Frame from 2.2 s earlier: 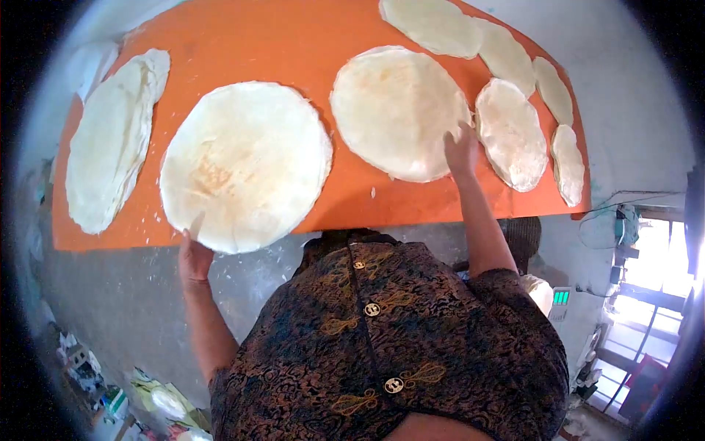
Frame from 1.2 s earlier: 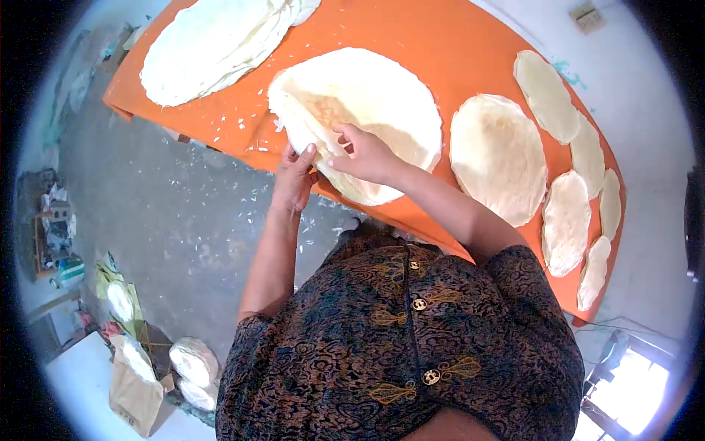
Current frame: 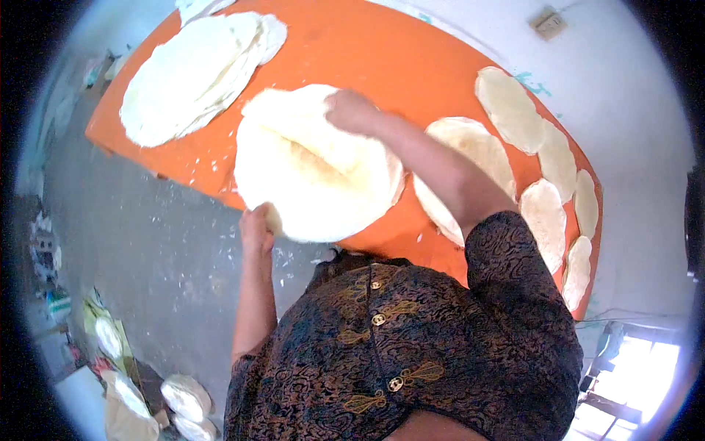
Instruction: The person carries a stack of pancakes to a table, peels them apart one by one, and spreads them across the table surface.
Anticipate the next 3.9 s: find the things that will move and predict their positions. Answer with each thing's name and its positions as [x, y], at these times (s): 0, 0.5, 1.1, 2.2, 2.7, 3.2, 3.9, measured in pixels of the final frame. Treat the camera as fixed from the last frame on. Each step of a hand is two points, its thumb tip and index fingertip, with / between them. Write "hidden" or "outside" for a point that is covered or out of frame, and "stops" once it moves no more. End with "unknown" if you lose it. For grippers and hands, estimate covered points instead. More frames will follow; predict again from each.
stack of pale pancakes: [308, 182] [320, 158] [324, 149] [299, 178] [263, 177] [262, 176] [240, 175]
thin round pancake: [325, 138] [441, 29] [431, 56] stops
thin round pancake: hidden hidden hidden [309, 125] [406, 74] [374, 104] [375, 106]
left hand: [266, 203]/[265, 196] [265, 205]/[265, 198] [270, 193]/[279, 180] [269, 192]/[266, 186] [207, 214]/[208, 209] [203, 214]/[217, 208] [211, 210]/[213, 196]
right hand: [330, 115]/[329, 112] [501, 29]/[497, 29] [322, 176]/[317, 144] [300, 166]/[305, 166] [467, 21]/[466, 20] [400, 152]/[394, 153] [220, 216]/[228, 200]

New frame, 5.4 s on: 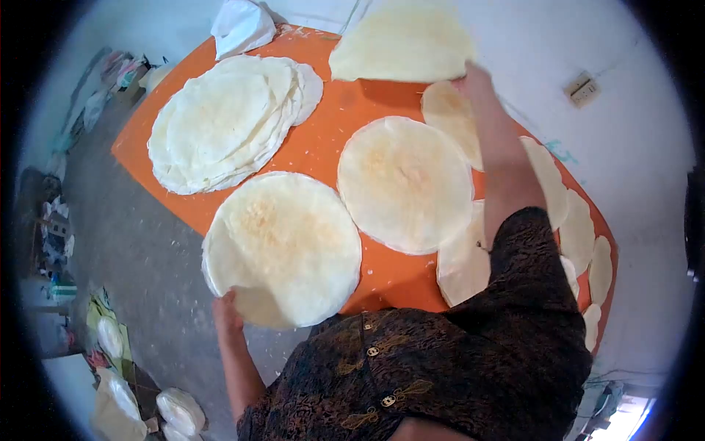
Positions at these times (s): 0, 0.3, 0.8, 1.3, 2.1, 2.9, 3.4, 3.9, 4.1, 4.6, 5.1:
stack of pale pancakes: [282, 249] [284, 251] [281, 247] [292, 249] [242, 238] [369, 254] stops
thin round pancake: [402, 46] [388, 78] stops
stack of pale pancakes: [465, 256] [465, 256] [465, 256] [465, 256] [485, 263] [486, 271] stops
left hand: [232, 289]/[231, 282] [232, 286]/[233, 278] [239, 286]/[245, 274] [241, 284]/[249, 277] [244, 225]/[230, 186] [369, 339]/[379, 317] [469, 377]/[472, 368] [520, 410]/[520, 405] [546, 400]/[543, 397] [576, 358]/[572, 359] [580, 346]/[577, 346]
right hand: [458, 62]/[456, 62] [370, 179]/[369, 174] [247, 302]/[251, 266] [257, 311]/[264, 290] [504, 319]/[501, 322] [502, 321]/[497, 321] [497, 394]/[492, 395] [496, 436]/[493, 435] [510, 432]/[507, 431] [549, 419]/[547, 418] [614, 334]/[612, 334]

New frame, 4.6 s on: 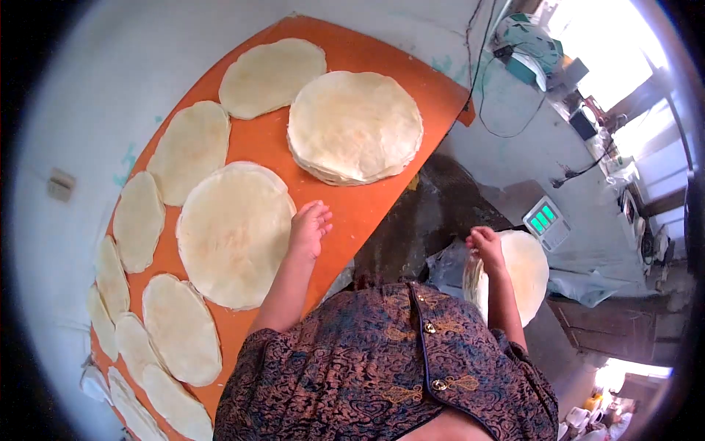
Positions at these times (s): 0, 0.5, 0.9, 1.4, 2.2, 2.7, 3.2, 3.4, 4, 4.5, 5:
thin stack of pancakes: [271, 77] [271, 77] [273, 78] [271, 79] [186, 160] [252, 243] [249, 242] [249, 243] [260, 246] stops
thin round pancake: hidden hidden hidden hidden hidden hidden hidden hidden [234, 240] [223, 56] [264, 36]
left hand: [317, 203]/[322, 204] [281, 204]/[288, 203] [297, 245]/[304, 240] [301, 238]/[305, 236] [226, 262]/[240, 235] [227, 307]/[229, 279] [228, 295]/[232, 275] [228, 296]/[231, 275] [251, 286]/[248, 284] [262, 304]/[253, 297] [259, 303]/[251, 295]
right hand: [473, 231]/[471, 230] [364, 47]/[363, 53] [316, 55]/[319, 60] [301, 54]/[303, 58] [153, 68]/[147, 75] [244, 243]/[225, 222] [256, 273]/[257, 264] [256, 281]/[254, 267] [252, 264]/[248, 256] [225, 4]/outside [245, 107]/[239, 111]

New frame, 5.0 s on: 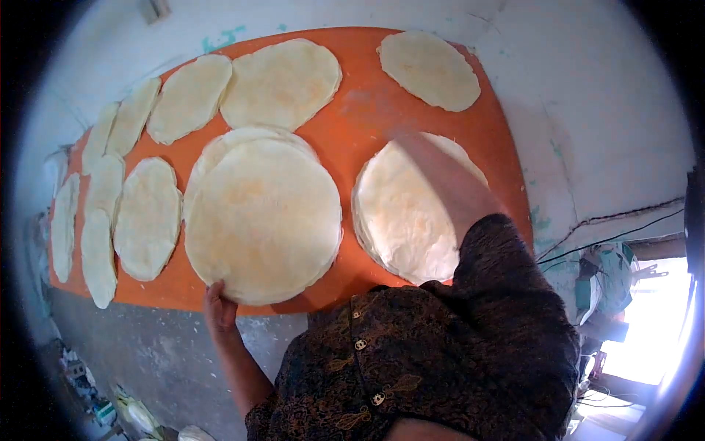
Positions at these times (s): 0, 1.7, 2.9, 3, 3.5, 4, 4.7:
thin stack of pancakes: [263, 222] [267, 222] [272, 196] [261, 188] [445, 57] [466, 137] [466, 137]
thin round pancake: hidden [310, 102] [392, 99] stops
thick stack of pancakes: [410, 209] [410, 209] [410, 209] [410, 209] [410, 209] [427, 215] [347, 211]
left hand: [220, 283]/[220, 267] [226, 284]/[228, 272] [226, 265]/[241, 255] [241, 274]/[257, 269] [366, 254]/[361, 250] [383, 233]/[371, 233] [292, 224]/[299, 213]
right hand: [356, 105]/[348, 100] [354, 53]/[351, 50] [271, 241]/[275, 234] [279, 208]/[283, 200] [524, 33]/[521, 21] [490, 240]/[496, 232] [424, 264]/[435, 253]

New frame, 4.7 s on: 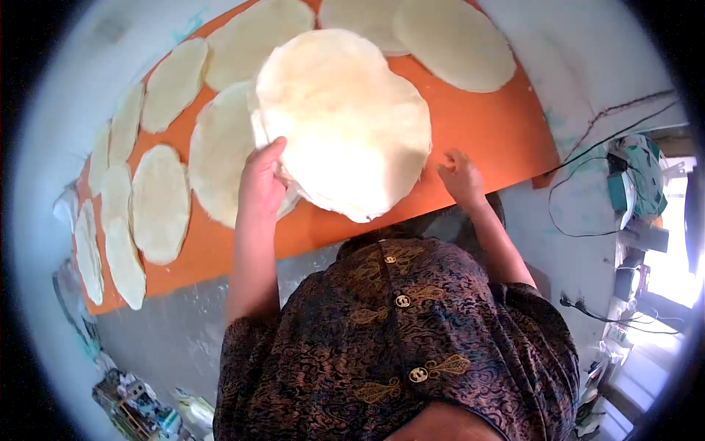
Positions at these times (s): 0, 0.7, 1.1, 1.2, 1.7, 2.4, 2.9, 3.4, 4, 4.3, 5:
thick stack of pancakes: [342, 123] [297, 166] [299, 161] [300, 159] [296, 159] [316, 160] [318, 164] [316, 163] [314, 164] [318, 163] [294, 163]
thin round pancake: hidden hidden hidden hidden hidden [413, 59] [495, 120] [530, 107] [505, 124] [507, 129] [527, 137]
left hand: [280, 139]/[288, 129] [253, 196]/[262, 177] [248, 189]/[256, 179] [249, 188]/[259, 179] [255, 191]/[262, 184] [255, 208]/[256, 202] [254, 211]/[260, 202] [255, 210]/[260, 201] [251, 214]/[253, 212] [251, 208]/[253, 196] [244, 200]/[254, 190]
right hand: [439, 168]/[449, 155] [301, 211]/[302, 204] [292, 202]/[298, 188] [281, 203]/[289, 180] [281, 196]/[287, 182] outside [534, 173]/[529, 162] [565, 82]/[563, 79] [544, 177]/[540, 167] [546, 183]/[543, 171] [269, 221]/[268, 183]

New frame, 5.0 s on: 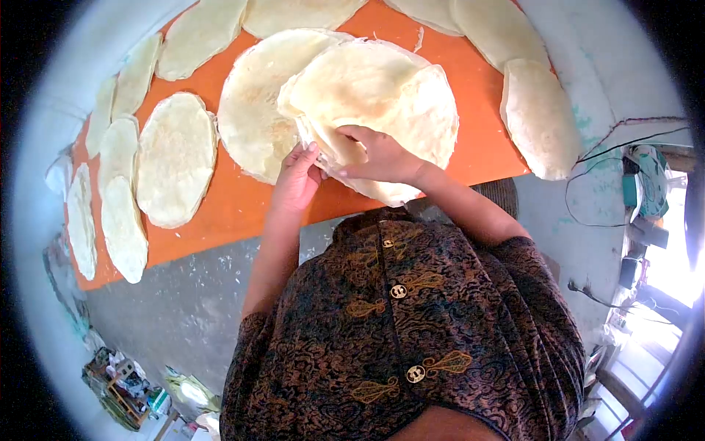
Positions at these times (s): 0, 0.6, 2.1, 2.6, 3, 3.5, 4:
thick stack of pancakes: [370, 114] [376, 106] [352, 131] [366, 134] [428, 171] [499, 140] [490, 147]
stack of browned pancakes: [259, 104] [259, 104] [259, 104] [259, 104] [259, 104] [259, 104] [301, 106]
left hand: [310, 146]/[319, 137] [332, 141]/[336, 132] [277, 165]/[280, 159] [288, 151]/[284, 133] [308, 158]/[299, 130] [371, 173]/[367, 171] [248, 166]/[250, 173]
right hand: [344, 170]/[342, 130] [358, 151]/[357, 132] [444, 97]/[445, 86] [433, 183]/[417, 193] [465, 138]/[455, 125] [538, 175]/[542, 170] [524, 165]/[533, 156]

